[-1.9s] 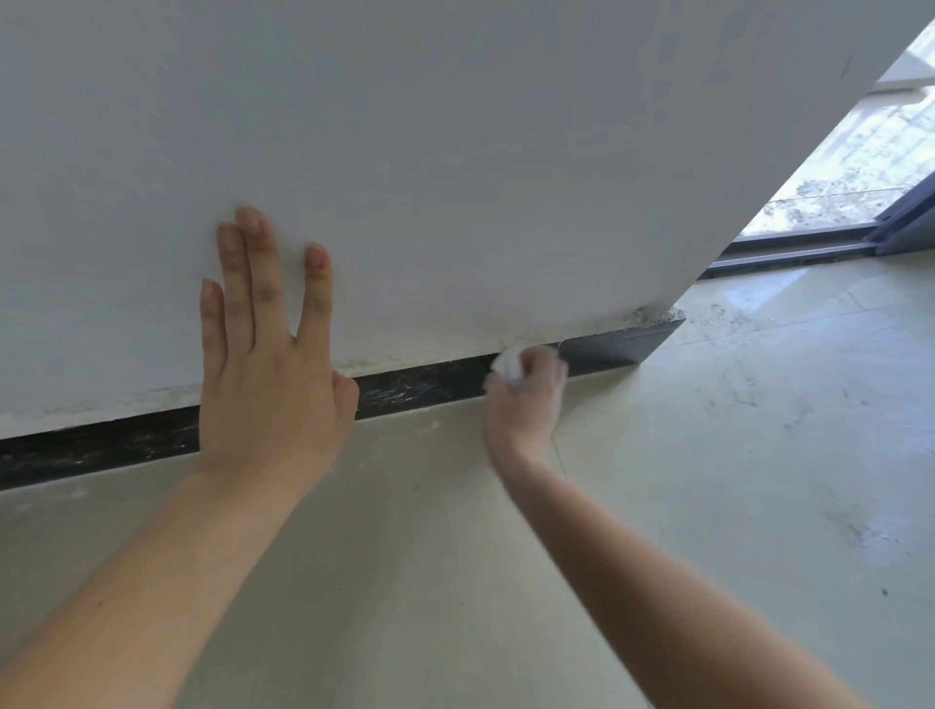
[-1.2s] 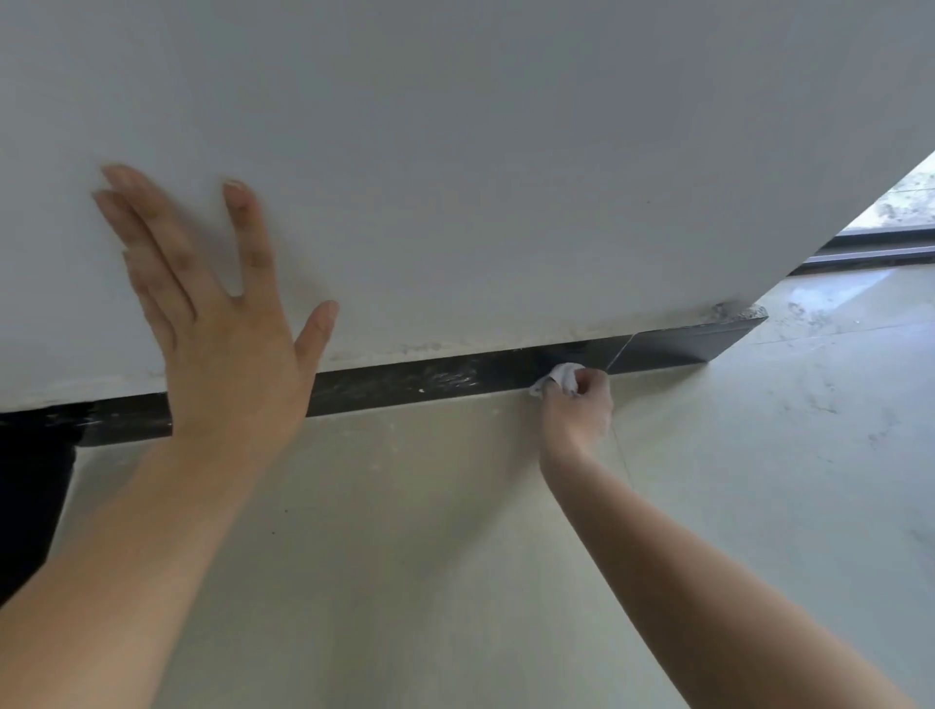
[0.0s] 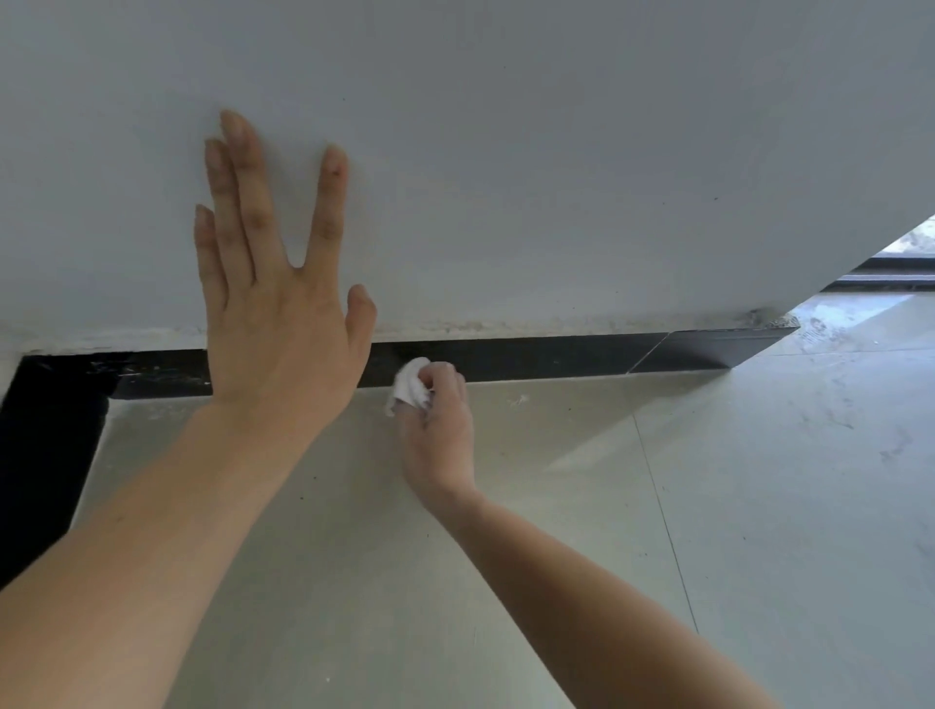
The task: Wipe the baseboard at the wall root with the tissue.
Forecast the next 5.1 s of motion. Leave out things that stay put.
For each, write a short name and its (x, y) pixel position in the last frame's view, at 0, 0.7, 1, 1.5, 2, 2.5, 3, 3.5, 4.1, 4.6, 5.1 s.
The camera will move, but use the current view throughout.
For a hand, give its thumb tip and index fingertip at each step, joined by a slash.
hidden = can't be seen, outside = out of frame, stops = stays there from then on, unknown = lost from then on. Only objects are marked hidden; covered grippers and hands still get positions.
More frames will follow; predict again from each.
white tissue: (411, 384) (425, 384) (424, 398) (300, 389) (388, 371) (279, 422) (284, 389) (223, 399) (138, 405) (53, 389) (87, 384)
left hand: (363, 277)/(315, 140) (326, 274)/(229, 152) (256, 291)/(152, 168) (221, 288)/(89, 182) (222, 303)/(95, 177) (97, 383)/(25, 250) outside outside outside outside outside
right hand: (406, 404)/(407, 394) (421, 403)/(425, 391) (425, 401)/(431, 406) (307, 407)/(297, 396) (379, 385)/(384, 370) (281, 444)/(276, 413) (291, 396)/(286, 382) (227, 403)/(219, 379) (152, 388)/(163, 392) (58, 387)/(107, 398) (84, 388)/(121, 398)

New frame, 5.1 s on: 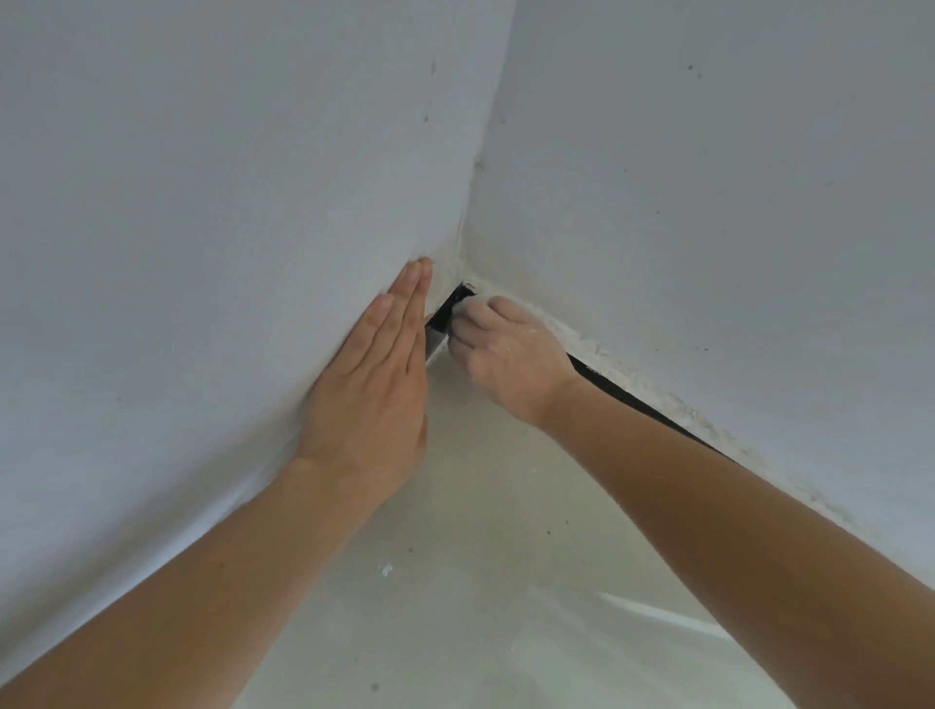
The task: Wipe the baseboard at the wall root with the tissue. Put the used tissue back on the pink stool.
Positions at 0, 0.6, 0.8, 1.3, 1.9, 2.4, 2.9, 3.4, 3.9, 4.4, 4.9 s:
white tissue: (475, 329) (481, 334) (528, 377) (570, 413) (539, 357) (608, 515) (687, 582) (615, 480) (879, 675) hidden hidden
left hand: (416, 378)/(425, 271) (417, 377)/(423, 273) (416, 379)/(426, 273) (422, 379)/(426, 271) (422, 395)/(420, 283) (421, 404)/(415, 286) (464, 487)/(468, 366) (535, 506)/(548, 405) outside/(637, 584) unknown
right hand: (480, 334)/(485, 354) (506, 374)/(510, 393) (552, 453)/(537, 445) (592, 466)/(581, 449) (550, 417)/(543, 416) (636, 540)/(620, 531) (710, 576)/(669, 554) (650, 515)/(645, 508) (905, 683)/(871, 668) unknown

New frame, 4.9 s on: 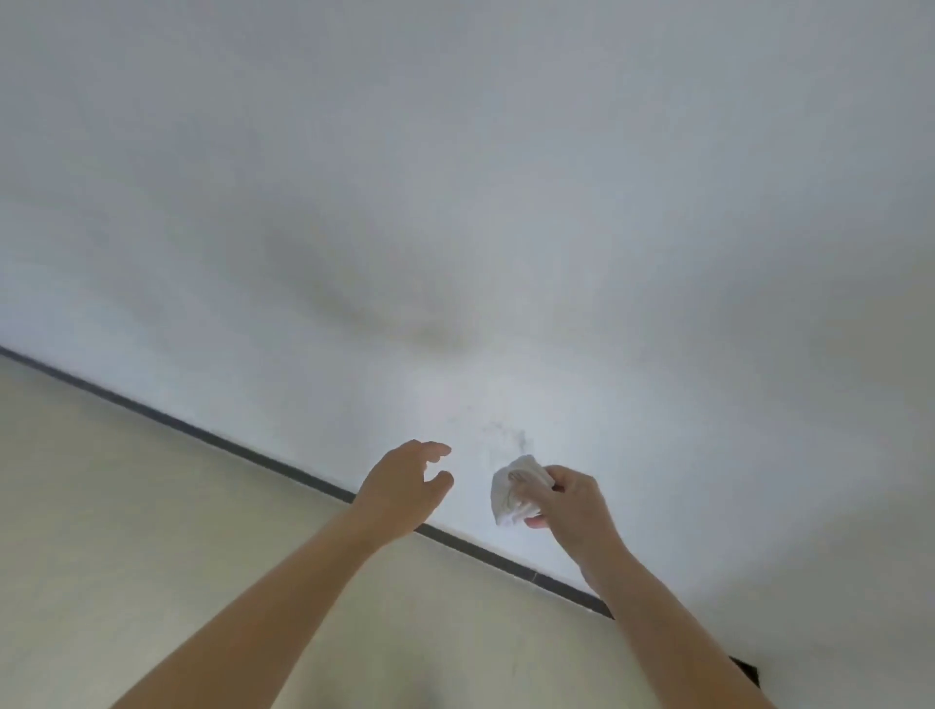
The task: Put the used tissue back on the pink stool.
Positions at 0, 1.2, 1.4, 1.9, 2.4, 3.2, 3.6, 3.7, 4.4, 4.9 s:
white tissue: (516, 490) outside outside outside outside outside outside outside outside outside
left hand: (445, 468)/(454, 444) outside outside outside outside outside outside outside outside outside
right hand: (514, 477)/(519, 500) outside outside outside outside outside outside outside outside outside

